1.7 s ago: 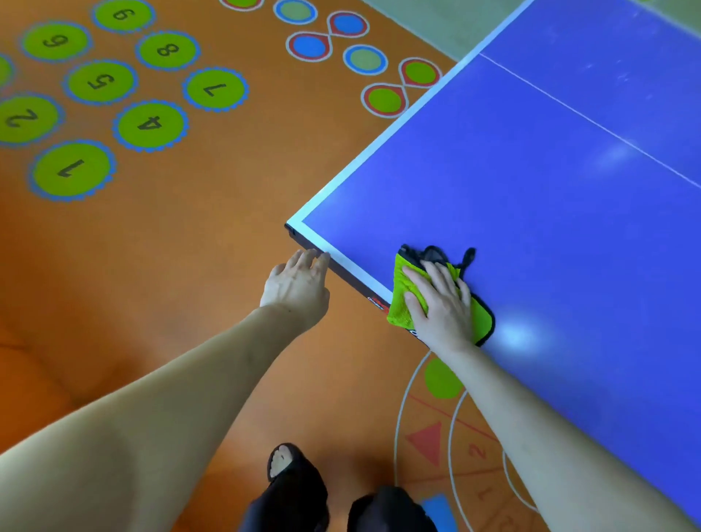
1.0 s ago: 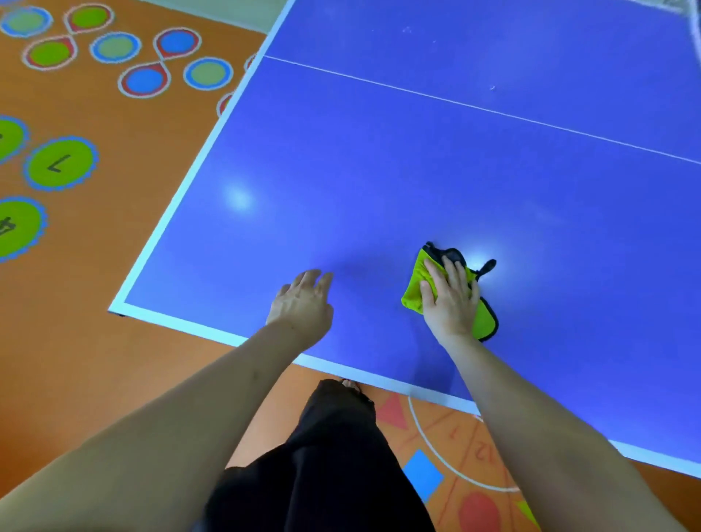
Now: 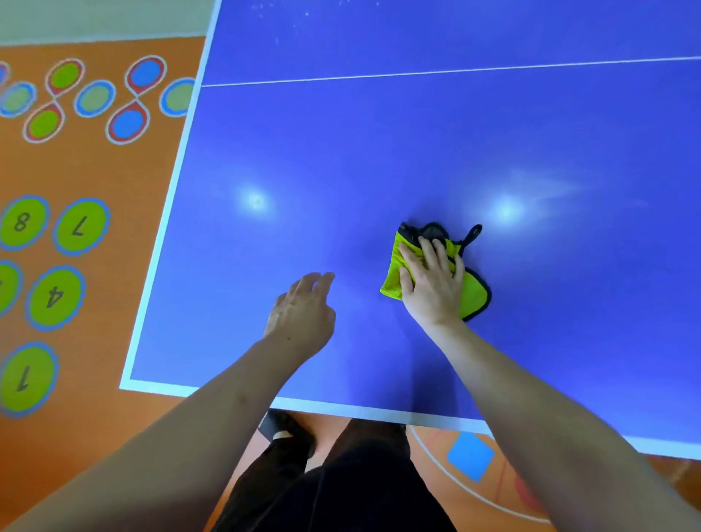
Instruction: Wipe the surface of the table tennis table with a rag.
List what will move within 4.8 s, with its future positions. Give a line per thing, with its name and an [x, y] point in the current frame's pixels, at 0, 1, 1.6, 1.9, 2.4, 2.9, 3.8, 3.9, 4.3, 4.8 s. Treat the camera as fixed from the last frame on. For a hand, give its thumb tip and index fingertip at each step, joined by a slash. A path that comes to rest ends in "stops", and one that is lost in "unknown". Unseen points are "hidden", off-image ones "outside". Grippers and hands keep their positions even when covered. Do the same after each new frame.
lime-green rag with black trim: [434, 273] [227, 221] [293, 253] [440, 248] [470, 293] [291, 276] [307, 290] [358, 287] [510, 301] [467, 340]
left hand: [323, 304]/[329, 271] [132, 315]/[141, 291] [207, 309]/[210, 284] [331, 298]/[334, 269] [362, 306]/[368, 277] [183, 324]/[188, 298] [217, 328]/[220, 299] [262, 321]/[267, 292] [408, 317]/[414, 287] [335, 344]/[343, 316]
right hand: [408, 269]/[408, 248] [197, 226]/[203, 208] [272, 261]/[265, 245] [411, 251]/[410, 229] [448, 277]/[462, 257] [267, 268]/[279, 249] [286, 300]/[279, 284] [335, 296]/[328, 278] [479, 297]/[481, 274] [444, 321]/[459, 302]

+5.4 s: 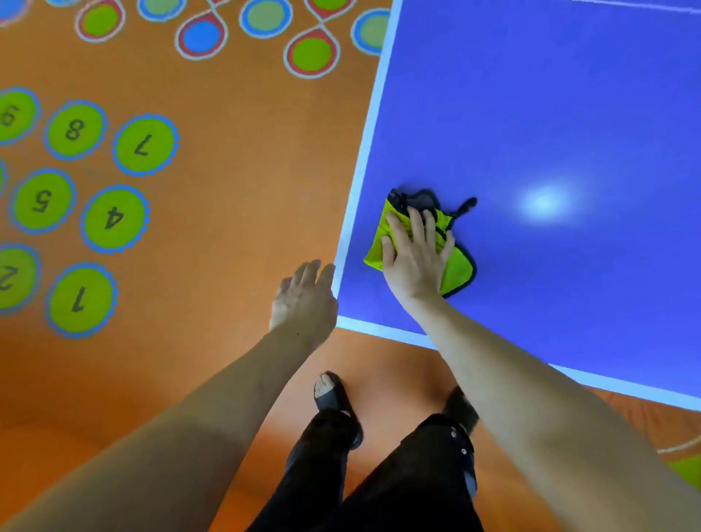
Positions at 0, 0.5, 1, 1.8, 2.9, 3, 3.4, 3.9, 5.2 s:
lime-green rag with black trim: [419, 243] [421, 277] outside outside [179, 314] [130, 306] [73, 119] outside outside
left hand: [326, 293]/[328, 264] [326, 326]/[324, 294] [576, 348]/[575, 309] [577, 374]/[571, 338] [73, 388]/[80, 357] [21, 368]/[32, 334] outside outside outside
right hand: [391, 238]/[394, 220] [396, 288]/[382, 271] [674, 301]/[667, 276] [657, 359]/[658, 331] [173, 317]/[162, 286] [123, 306]/[112, 269] [59, 112]/[58, 63] outside outside

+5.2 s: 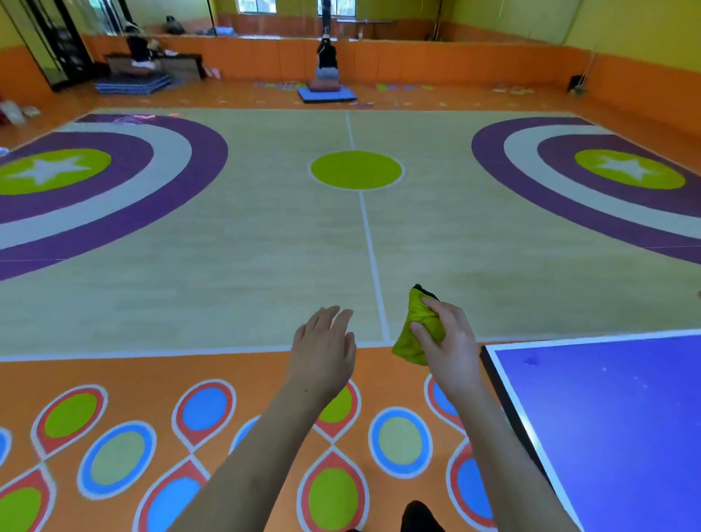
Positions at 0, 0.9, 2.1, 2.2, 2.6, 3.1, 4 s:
lime-green rag with black trim: [419, 327] [479, 213] [687, 291] [689, 296] [673, 327] outside outside
left hand: [348, 334]/[347, 311] [442, 201]/[451, 198] [679, 265]/[694, 276] [689, 273]/outside outside outside outside
right hand: [416, 324]/[424, 300] [477, 210]/[490, 202] [690, 294]/outside [694, 297]/outside [676, 329]/[699, 338] outside outside

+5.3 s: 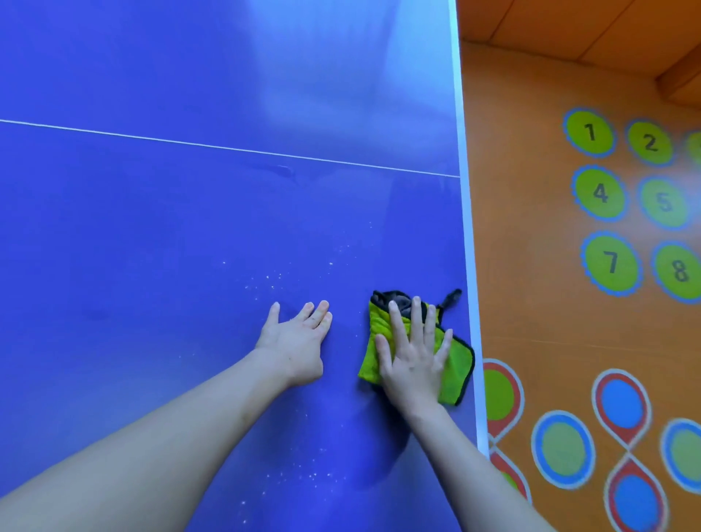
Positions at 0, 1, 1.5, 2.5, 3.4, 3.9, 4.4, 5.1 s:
lime-green rag with black trim: [416, 347] [360, 337] [342, 198] [279, 189] [233, 171] [196, 331] [188, 166] [175, 219]
left hand: [307, 348]/[327, 310] [232, 319]/[236, 286] [184, 310]/[198, 264] [139, 300]/[173, 255] [87, 295]/[136, 254] [42, 285]/[75, 245] [21, 283]/[85, 245] [29, 286]/[81, 245]
right hand: [382, 337]/[394, 305] [326, 324]/[334, 295] [310, 187]/[320, 164] [242, 180]/[251, 156] [195, 155]/[209, 136] [160, 325]/[173, 296] [150, 152]/[159, 133] [135, 207]/[144, 181]

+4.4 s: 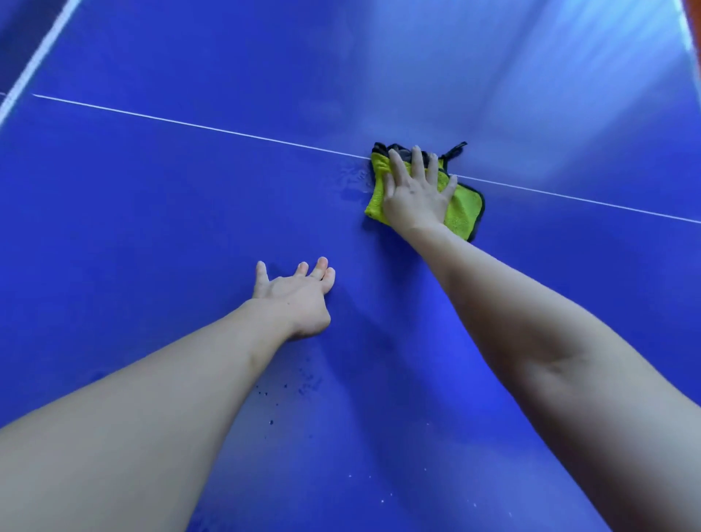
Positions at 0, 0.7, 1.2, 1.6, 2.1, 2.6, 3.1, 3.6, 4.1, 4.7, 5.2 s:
lime-green rag with black trim: [422, 193] [415, 249] [415, 363] [436, 347] [449, 419] [473, 271] [482, 224] outside [664, 282] [396, 211] [516, 266]
left hand: [297, 308]/[330, 268] [300, 312]/[331, 270] [298, 315]/[330, 272] [302, 318]/[331, 271] [316, 340]/[325, 294] [345, 276]/[357, 240] [350, 274]/[354, 242] [534, 287]/[538, 254] [503, 302]/[504, 274] [310, 272]/[317, 239] [407, 284]/[408, 260]
right hand: [392, 177]/[395, 156] [380, 233]/[385, 207] [377, 354]/[381, 318] [398, 327]/[402, 297] [411, 406]/[411, 369] [442, 248]/[446, 224] [449, 208]/[449, 188] [686, 239]/[687, 222] [637, 252]/[649, 233] [358, 204]/[356, 180] [489, 274]/[471, 248]

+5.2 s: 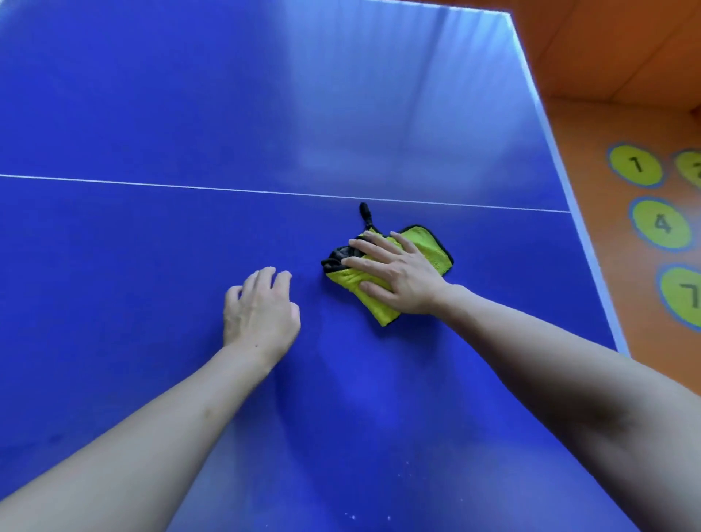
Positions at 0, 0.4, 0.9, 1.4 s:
lime-green rag with black trim: [387, 271] [584, 278] [497, 306] [270, 280]
left hand: [280, 303]/[282, 279] [489, 293]/[483, 281] [357, 308]/[355, 295] [144, 375]/[151, 356]
right hand: [362, 282]/[347, 260] [554, 265]/[549, 243] [467, 278]/[484, 260] [227, 278]/[229, 253]

